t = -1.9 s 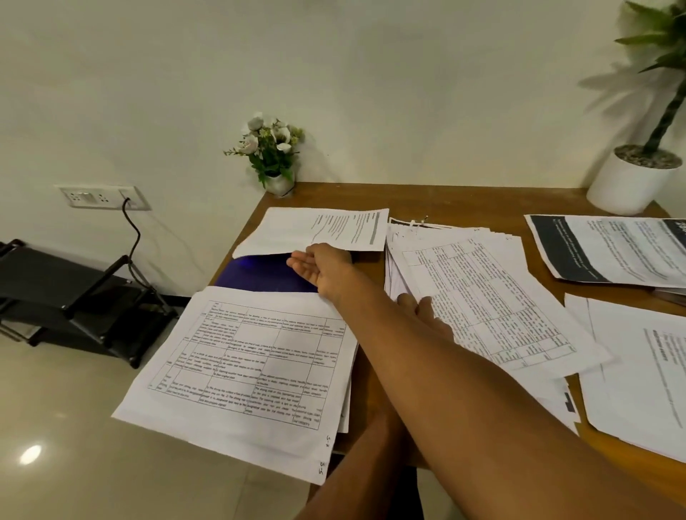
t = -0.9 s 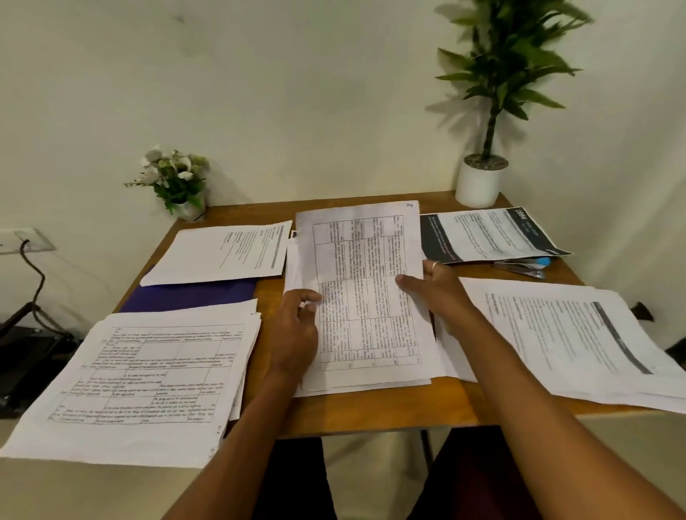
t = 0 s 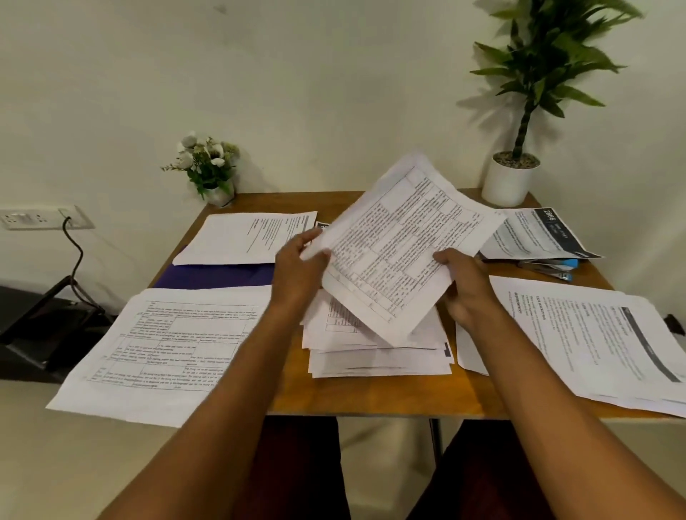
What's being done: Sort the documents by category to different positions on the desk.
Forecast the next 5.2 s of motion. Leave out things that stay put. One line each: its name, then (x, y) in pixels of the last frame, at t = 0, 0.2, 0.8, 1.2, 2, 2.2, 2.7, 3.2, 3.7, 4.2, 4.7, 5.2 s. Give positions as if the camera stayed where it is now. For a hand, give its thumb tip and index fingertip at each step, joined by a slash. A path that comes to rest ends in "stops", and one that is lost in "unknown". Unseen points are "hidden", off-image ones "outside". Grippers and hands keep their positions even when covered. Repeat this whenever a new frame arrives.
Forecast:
white sheet with printed table: (402, 247) (355, 254) (180, 347) (188, 358) (191, 360) (191, 360) (191, 360) (191, 360) hidden hidden hidden hidden
white sheet with printed table: (359, 325) (359, 325) (359, 325) (359, 325) (396, 273) (408, 256) (349, 270) (215, 326) (203, 356) (185, 342) stops
text sheet with grey header: hidden hidden hidden hidden hidden hidden (379, 284) (379, 284) (379, 284) (379, 284) (390, 268) (353, 262)
left hand: (328, 250)/(318, 229) (272, 237)/(274, 228) (149, 272)/(167, 273) (182, 297)/(187, 267) (323, 282)/(324, 268) (347, 271)/(326, 275) (291, 249)/(296, 243) (198, 280)/(197, 288) (206, 303)/(213, 284) (342, 274)/(330, 284) (322, 262)/(324, 272) (289, 221)/(286, 216)
right hand: (431, 259)/(434, 240) (437, 240)/(424, 238) (268, 329)/(280, 304) (369, 280)/(383, 274) (439, 258)/(442, 260) (451, 253)/(452, 253) (401, 254)/(393, 246) (296, 332)/(301, 303) (296, 326)/(302, 318) (398, 294)/(416, 277) (429, 254)/(464, 235) (424, 248)/(427, 240)

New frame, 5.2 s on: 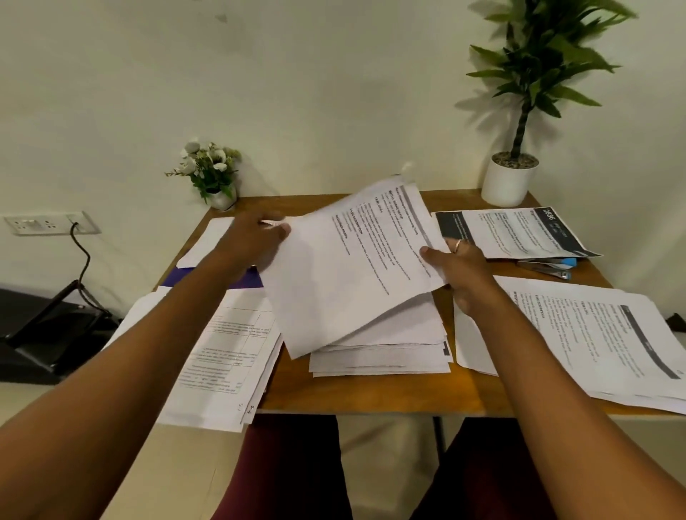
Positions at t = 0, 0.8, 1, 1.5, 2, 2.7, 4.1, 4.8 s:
text sheet with grey header: (352, 263) (251, 233) (238, 233) (248, 237) (243, 238) (243, 238) (243, 238) hidden
text sheet with grey header: (394, 322) (394, 322) (394, 322) (394, 322) (376, 275) (423, 267) (350, 253) (241, 234)
left hand: (289, 223)/(286, 218) (200, 263)/(199, 256) (187, 261)/(185, 257) (210, 257)/(174, 234) (335, 255)/(336, 247) (369, 283)/(352, 277) (310, 276)/(313, 269) (197, 253)/(188, 254)
right hand: (421, 248)/(426, 240) (315, 256)/(315, 245) (301, 262)/(301, 242) (384, 261)/(399, 251) (416, 265)/(428, 259) (473, 254)/(467, 248) (392, 274)/(404, 252) (361, 278)/(362, 269)

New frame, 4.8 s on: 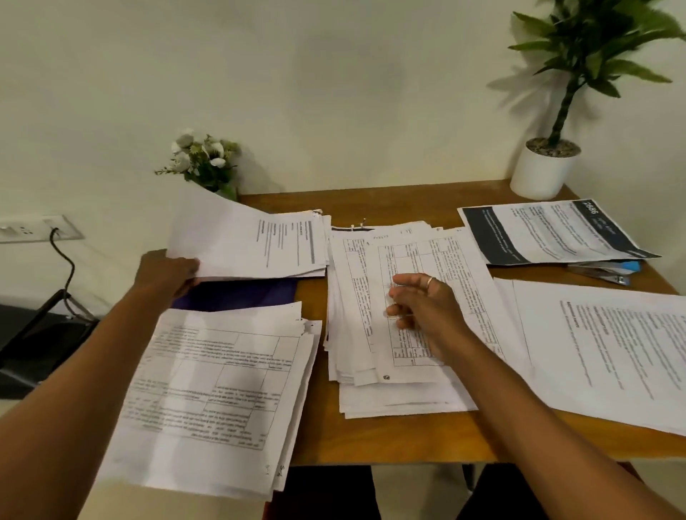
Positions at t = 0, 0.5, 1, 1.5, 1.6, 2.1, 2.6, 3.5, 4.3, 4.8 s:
white sheet with printed table: (434, 295) (434, 295) (458, 304) (479, 304) (479, 310) (318, 425) (204, 423) outside stops
white sheet with printed table: (354, 289) (354, 289) (354, 289) (354, 289) (354, 289) (354, 289) (354, 289) (426, 290) (382, 326) (242, 360)
left hand: (199, 266)/(188, 267) (286, 261)/(274, 247) (414, 328)/(377, 284) (396, 300)/(373, 276) (383, 286)/(368, 268) (254, 307)/(251, 320) (203, 325)/(208, 327) (399, 330)/(374, 298) (324, 286)/(329, 280) (228, 288)/(232, 284)
right hand: (394, 293)/(394, 281) (435, 275)/(442, 264) (479, 277)/(486, 251) (477, 286)/(477, 266) (470, 288)/(469, 263) (410, 282)/(400, 270) (312, 385)/(309, 371) (468, 286)/(476, 289) (469, 252)/(452, 241) (350, 328)/(349, 307)

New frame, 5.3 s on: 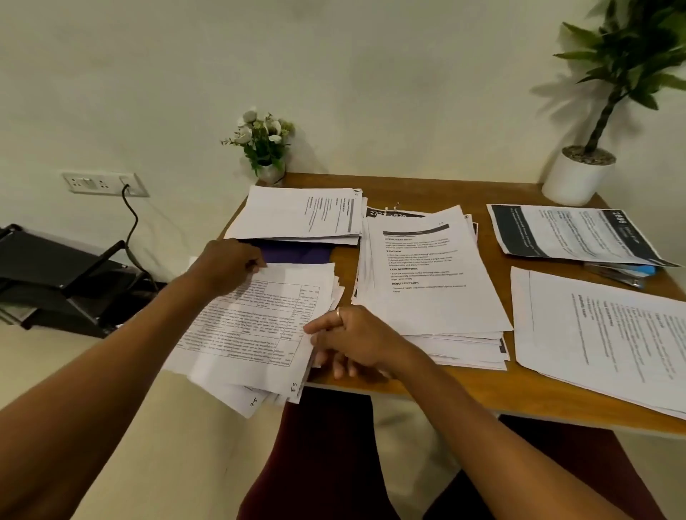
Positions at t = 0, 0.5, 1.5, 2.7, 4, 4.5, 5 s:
text sheet with dark header stripe: (431, 273) (431, 273) (440, 268) (475, 288) (616, 346) (624, 355) (624, 355)
left hand: (252, 266)/(261, 265) (385, 281)/(384, 271) (411, 310)/(404, 288) (436, 286)/(426, 285) (553, 299)/(537, 280) (556, 286)/(539, 292) (429, 289)/(399, 269)
right hand: (314, 337)/(307, 329) (458, 277)/(478, 266) (459, 276)/(472, 283) (516, 320)/(521, 295) (599, 355)/(613, 341) (573, 329)/(574, 317) (457, 284)/(471, 267)

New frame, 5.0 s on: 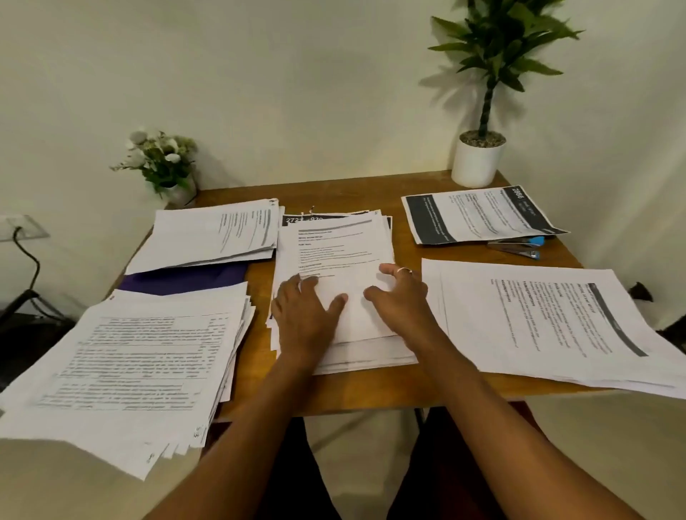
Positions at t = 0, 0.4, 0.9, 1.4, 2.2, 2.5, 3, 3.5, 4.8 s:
text sheet with grey header: (343, 273) (330, 269) (336, 261) (362, 262) (294, 238) (276, 247) (216, 225) (200, 232) (200, 236)
text sheet with grey header: hidden hidden hidden hidden (361, 312) (361, 312) (361, 312) (361, 312) (352, 259)
left hand: (344, 292)/(314, 277) (341, 292)/(311, 276) (329, 283)/(301, 270) (334, 295)/(314, 281) (248, 236)/(245, 206) (229, 236)/(238, 238) (227, 205)/(218, 191) (224, 259)/(235, 248) (302, 263)/(292, 245)
right hand: (365, 284)/(379, 264) (370, 267)/(380, 254) (377, 257)/(386, 265) (409, 249)/(410, 248) (354, 236)/(362, 226) (341, 221)/(344, 216) (291, 234)/(294, 223) (289, 239)/(286, 234) (398, 251)/(412, 221)

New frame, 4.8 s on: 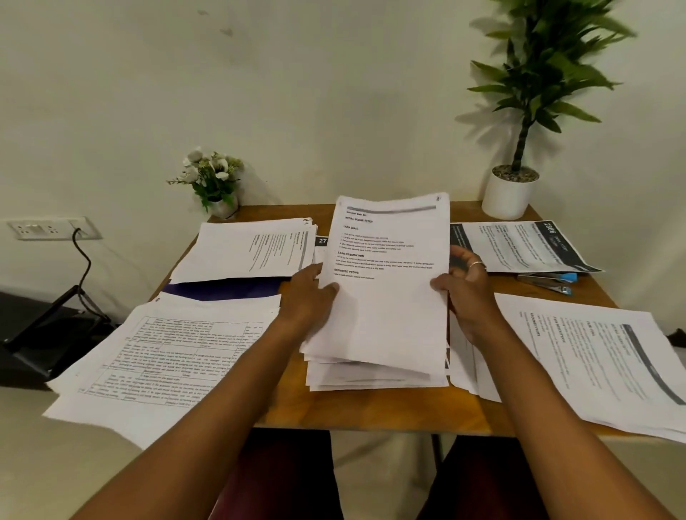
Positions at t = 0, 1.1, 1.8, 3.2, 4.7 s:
text sheet with grey header: (386, 281) (285, 231) (246, 247) (232, 251) (232, 251)
text sheet with grey header: hidden (368, 307) (368, 307) (378, 279) (393, 278)
left hand: (337, 282)/(328, 264) (303, 279)/(305, 267) (221, 288)/(220, 260) (333, 312)/(317, 292) (331, 306)/(327, 299)
right hand: (430, 277)/(445, 249) (375, 259)/(373, 249) (328, 281)/(323, 270) (420, 287)/(421, 303) (437, 278)/(443, 266)

